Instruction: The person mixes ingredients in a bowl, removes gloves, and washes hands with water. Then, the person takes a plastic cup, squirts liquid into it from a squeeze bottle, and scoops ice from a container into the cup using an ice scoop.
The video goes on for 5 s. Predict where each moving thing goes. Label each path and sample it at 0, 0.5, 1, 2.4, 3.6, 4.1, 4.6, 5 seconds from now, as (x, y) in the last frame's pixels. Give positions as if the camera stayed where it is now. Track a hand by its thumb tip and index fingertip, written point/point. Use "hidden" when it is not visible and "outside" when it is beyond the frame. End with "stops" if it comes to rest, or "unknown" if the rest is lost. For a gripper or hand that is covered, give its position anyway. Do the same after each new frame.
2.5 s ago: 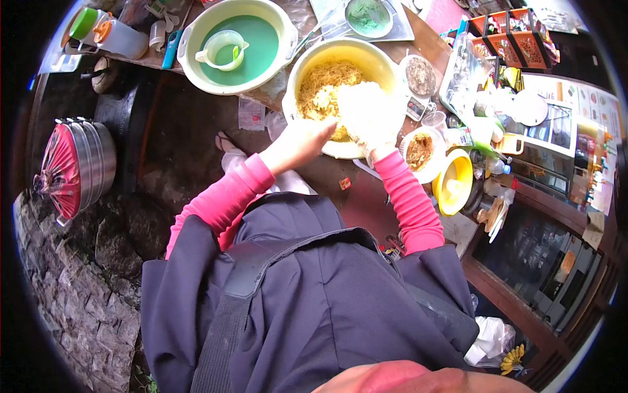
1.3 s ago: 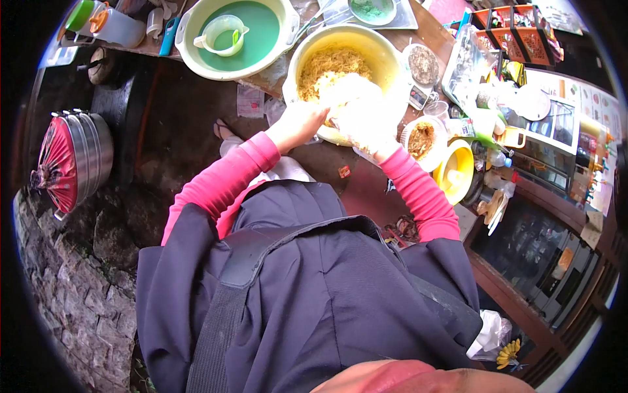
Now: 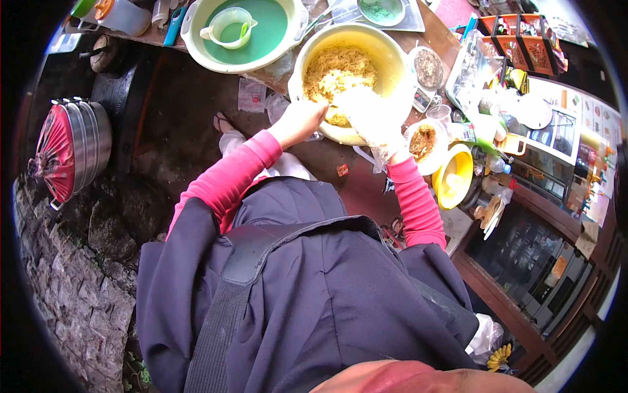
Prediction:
left hand: (324, 110)/(319, 110) (317, 90)/(310, 91) (320, 108)/(315, 110) (303, 135)/(301, 134) (310, 84)/(303, 86) (339, 129)/(342, 124) (332, 115)/(330, 113) (326, 118)/(325, 116)
right hand: (352, 108)/(346, 98) (359, 94)/(352, 83) (354, 96)/(353, 86) (340, 126)/(335, 121) (352, 112)/(346, 105) (346, 96)/(344, 89) (342, 101)/(344, 99) (342, 101)/(344, 95)

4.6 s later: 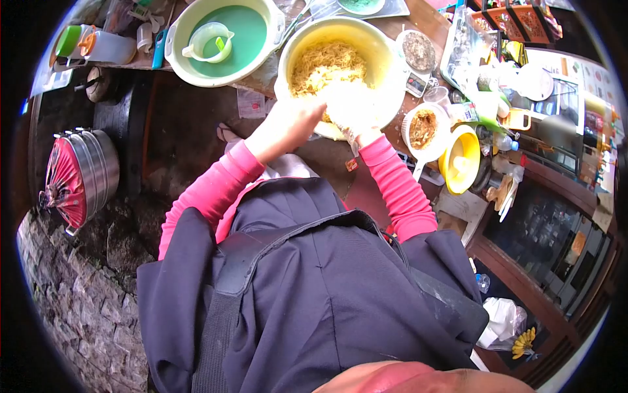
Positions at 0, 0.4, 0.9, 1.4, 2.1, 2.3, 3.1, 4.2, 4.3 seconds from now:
left hand: (316, 113)/(314, 111) (313, 116)/(312, 115) (324, 120)/(325, 116) (303, 101)/(300, 100) (331, 116)/(326, 116) (325, 114)/(320, 114) (315, 107)/(312, 102) (326, 117)/(320, 111) (340, 132)/(331, 112)
right hand: (329, 97)/(333, 94) (327, 97)/(329, 90) (327, 103)/(326, 93) (325, 109)/(323, 96) (350, 109)/(351, 92) (349, 113)/(351, 96) (358, 107)/(367, 93) (356, 103)/(365, 91) (353, 101)/(362, 89)

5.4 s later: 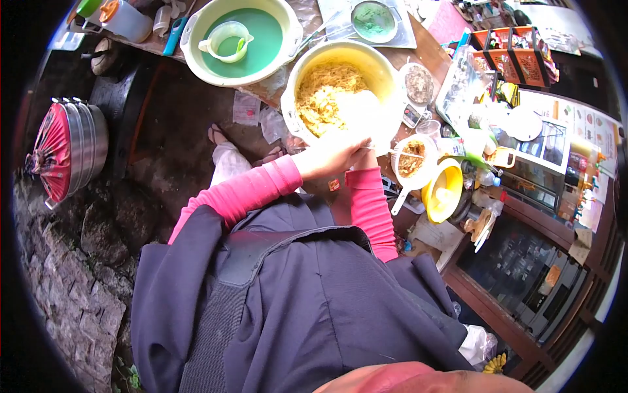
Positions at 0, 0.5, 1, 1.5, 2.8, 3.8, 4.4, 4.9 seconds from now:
left hand: (364, 150)/(365, 140) (376, 152)/(378, 141) (351, 129)/(346, 119) (333, 123)/(331, 120) (333, 129)/(327, 129) (319, 113)/(314, 113) (324, 106)/(320, 107) (320, 117)/(316, 116)

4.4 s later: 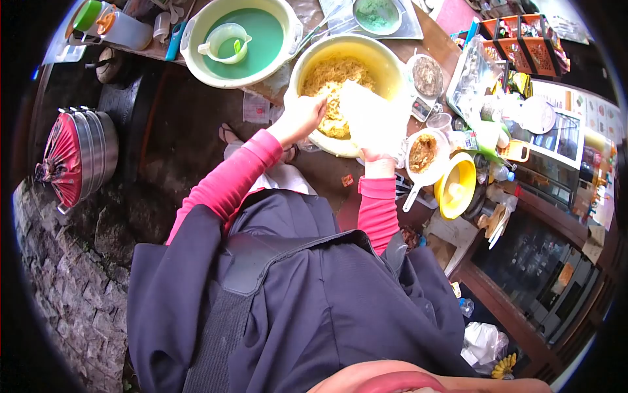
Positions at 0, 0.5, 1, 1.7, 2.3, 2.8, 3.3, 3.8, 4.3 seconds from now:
left hand: (327, 103)/(323, 104) (322, 115)/(318, 114) (330, 123)/(325, 122) (317, 107)/(313, 105) (316, 118)/(310, 119) (317, 127)/(314, 124) (306, 104)/(303, 104) (327, 122)/(323, 120) (311, 110)/(305, 109)

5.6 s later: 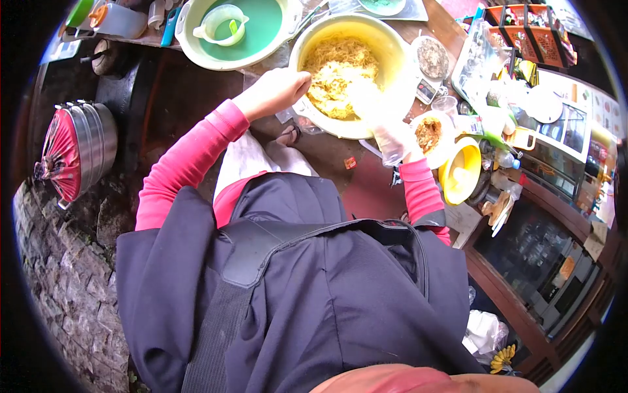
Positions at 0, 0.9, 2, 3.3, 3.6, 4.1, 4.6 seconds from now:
left hand: (309, 84)/(301, 82) (337, 131)/(334, 131) (340, 125)/(338, 125) (360, 112)/(363, 106) (362, 111)/(369, 103) (345, 121)/(342, 120) (342, 123)/(339, 122)
right hand: (371, 127)/(367, 113) (417, 121)/(419, 108) stops

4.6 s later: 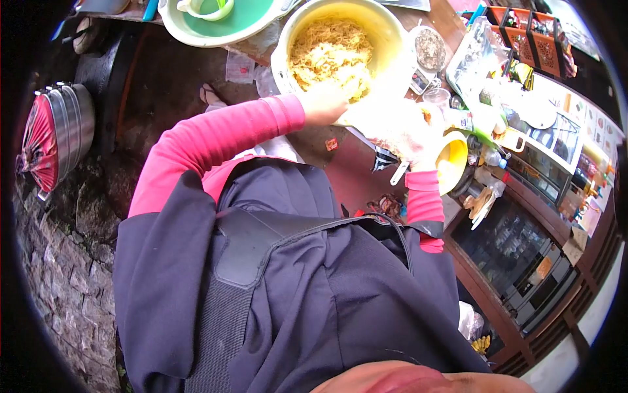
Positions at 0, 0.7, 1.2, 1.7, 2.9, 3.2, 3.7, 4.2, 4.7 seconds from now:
left hand: (331, 109)/(327, 108) (344, 105)/(341, 105) (311, 78)/(306, 81) (305, 65)/(302, 65) (323, 138)/(321, 124) (301, 196)/(304, 187) (296, 182)/(299, 172) (309, 197)/(313, 188) (341, 197)/(343, 190)
right hand: (415, 111)/(415, 105) (416, 112)/(416, 105) (422, 106)/(420, 99) (409, 90)/(406, 83) (343, 90)/(349, 84) (329, 122)/(339, 116) (311, 168)/(336, 172) (323, 196)/(320, 190) (353, 196)/(349, 188)

